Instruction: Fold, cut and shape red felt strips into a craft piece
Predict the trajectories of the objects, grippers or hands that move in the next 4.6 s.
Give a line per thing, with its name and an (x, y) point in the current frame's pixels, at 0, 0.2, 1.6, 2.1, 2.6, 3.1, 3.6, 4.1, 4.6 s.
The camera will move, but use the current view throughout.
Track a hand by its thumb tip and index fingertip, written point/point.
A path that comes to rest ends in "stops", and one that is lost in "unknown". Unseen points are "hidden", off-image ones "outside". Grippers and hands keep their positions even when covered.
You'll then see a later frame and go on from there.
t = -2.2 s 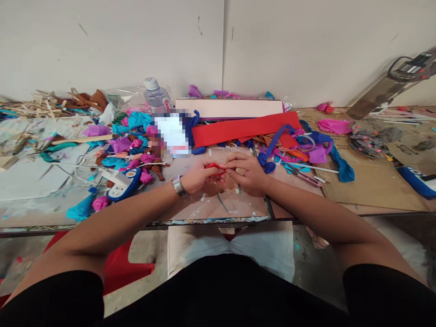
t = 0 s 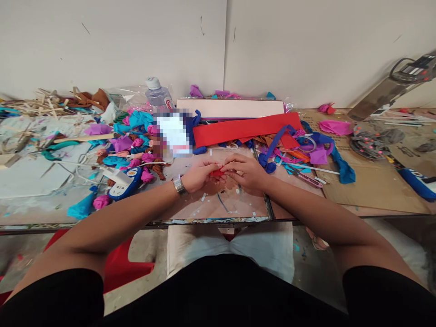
small rolled red felt flower: (217, 174) (218, 173) (218, 170) (218, 170) (218, 168) (216, 169) (217, 169) (217, 172) (217, 164)
left hand: (225, 166)/(225, 171) (226, 166)/(225, 171) (225, 164)/(224, 168) (225, 170)/(225, 172) (225, 170)/(224, 176) (225, 172)/(224, 177) (226, 172)/(225, 173) (224, 166)/(224, 171) (229, 173)/(224, 157)

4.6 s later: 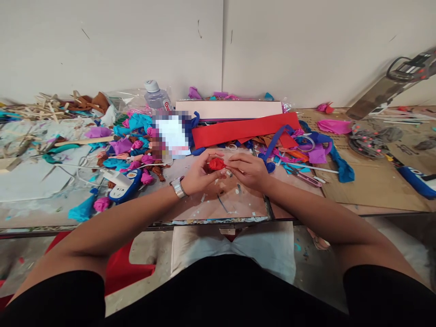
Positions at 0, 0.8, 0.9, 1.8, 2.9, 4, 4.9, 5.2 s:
left hand: (228, 174)/(223, 158) (226, 172)/(223, 165) (225, 171)/(223, 166) (223, 172)/(221, 169) (223, 169)/(216, 150) (226, 170)/(220, 155) (222, 163)/(220, 160) (222, 163)/(219, 161)

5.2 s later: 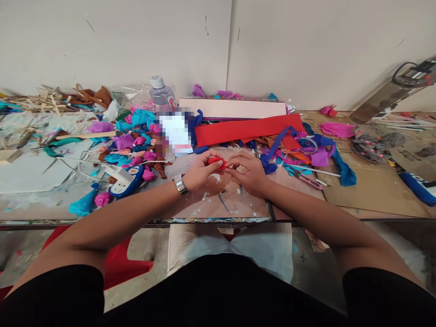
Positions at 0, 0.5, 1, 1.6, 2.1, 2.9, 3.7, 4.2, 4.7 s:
small rolled red felt flower: (217, 163) (218, 163) (217, 164) (217, 164) (219, 162) (227, 158) (232, 159) (233, 164) (233, 164)
left hand: (225, 162)/(222, 160) (227, 163)/(224, 163) (228, 163)/(223, 164) (229, 168)/(224, 162) stops

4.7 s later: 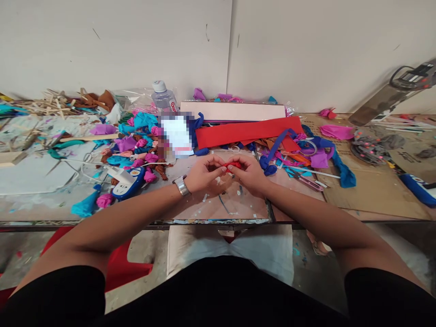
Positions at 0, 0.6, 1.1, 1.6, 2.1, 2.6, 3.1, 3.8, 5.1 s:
right hand: (227, 167)/(226, 166) (225, 171)/(228, 165) (227, 171)/(231, 169) (227, 170)/(227, 166) (227, 170)/(228, 167) (226, 172)/(227, 169) (226, 171)/(228, 170) (226, 170)/(229, 166) (229, 167)/(229, 157)

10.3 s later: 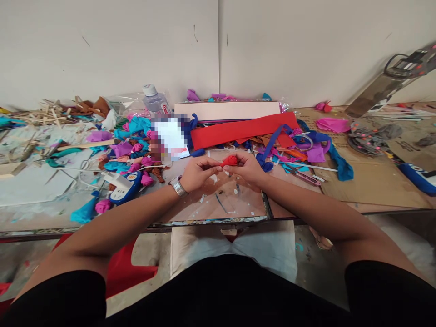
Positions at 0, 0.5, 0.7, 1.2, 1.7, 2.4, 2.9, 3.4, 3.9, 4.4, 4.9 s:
small rolled red felt flower: (230, 162) (225, 157) (226, 160) (228, 166) (228, 162) (182, 158) (159, 157) (157, 158) (162, 159) stops
long red felt strip: (244, 130) (244, 130) (244, 130) (244, 130) (244, 130) (244, 130) (244, 130) (244, 130) (245, 129) (241, 128) (238, 149)
left hand: (223, 169)/(221, 167) (221, 165)/(222, 168) (223, 168)/(222, 172) (226, 174)/(224, 173) (228, 175)/(225, 174) (231, 204)/(233, 202) (231, 205)/(228, 205) (231, 205)/(228, 204) (230, 203)/(228, 202) (212, 152)/(218, 161) (216, 159)/(224, 159)
right hand: (222, 171)/(225, 165) (222, 170)/(221, 164) (222, 170)/(222, 168) (221, 173)/(223, 174) (223, 166)/(223, 168) (180, 166)/(184, 157) (159, 160)/(162, 161) (159, 164)/(164, 162) (222, 143)/(217, 136) (239, 128)/(234, 127) (229, 186)/(217, 189)

